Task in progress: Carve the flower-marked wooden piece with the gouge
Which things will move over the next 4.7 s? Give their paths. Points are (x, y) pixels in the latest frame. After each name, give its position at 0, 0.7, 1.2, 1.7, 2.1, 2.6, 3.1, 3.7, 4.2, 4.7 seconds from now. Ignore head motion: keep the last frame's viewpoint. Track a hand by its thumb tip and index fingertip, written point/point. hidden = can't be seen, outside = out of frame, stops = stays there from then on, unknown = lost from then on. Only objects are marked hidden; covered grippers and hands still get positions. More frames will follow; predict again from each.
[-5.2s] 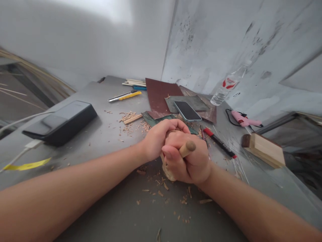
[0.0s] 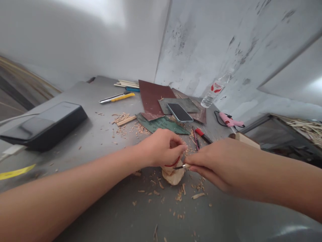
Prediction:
wooden-handled gouge: (187, 166) (185, 167) (183, 167) (184, 169) (185, 171) (181, 164) (183, 173) (184, 171) stops

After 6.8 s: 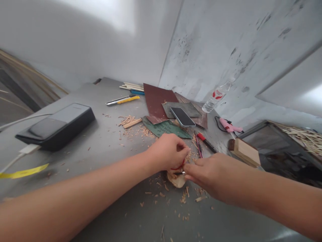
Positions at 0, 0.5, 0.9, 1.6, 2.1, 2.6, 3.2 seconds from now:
wooden piece with red flower mark: (177, 169) (178, 169) (177, 169) (177, 169) (178, 151) (175, 146) (166, 149)
wooden-handled gouge: (185, 173) (184, 177) (185, 176) (183, 176) (187, 166) (203, 170) (196, 154)
left hand: (188, 150)/(183, 160) (188, 150)/(184, 159) (189, 150)/(183, 158) (189, 149)/(184, 157) (182, 142)/(184, 140) (175, 110)/(187, 129) (165, 120)/(172, 133)
right hand: (193, 176)/(191, 179) (185, 179)/(198, 195) (189, 178)/(198, 191) (196, 180)/(188, 177) (188, 167)/(188, 178) (204, 178)/(194, 187) (193, 155)/(195, 151)

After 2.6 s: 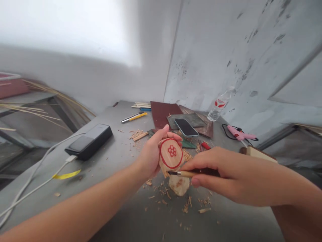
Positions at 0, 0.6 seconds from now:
wooden piece with red flower mark: (171, 155) (164, 158)
wooden-handled gouge: (190, 174) (186, 161)
left hand: (169, 124)/(180, 139) (163, 132)/(169, 143)
right hand: (189, 181)/(183, 190) (184, 162)/(186, 158)

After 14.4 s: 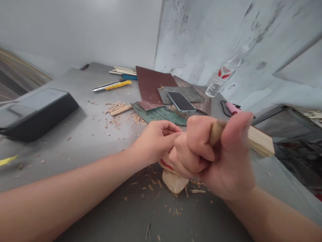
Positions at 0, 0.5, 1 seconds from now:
wooden-handled gouge: (215, 134) (197, 146) hidden

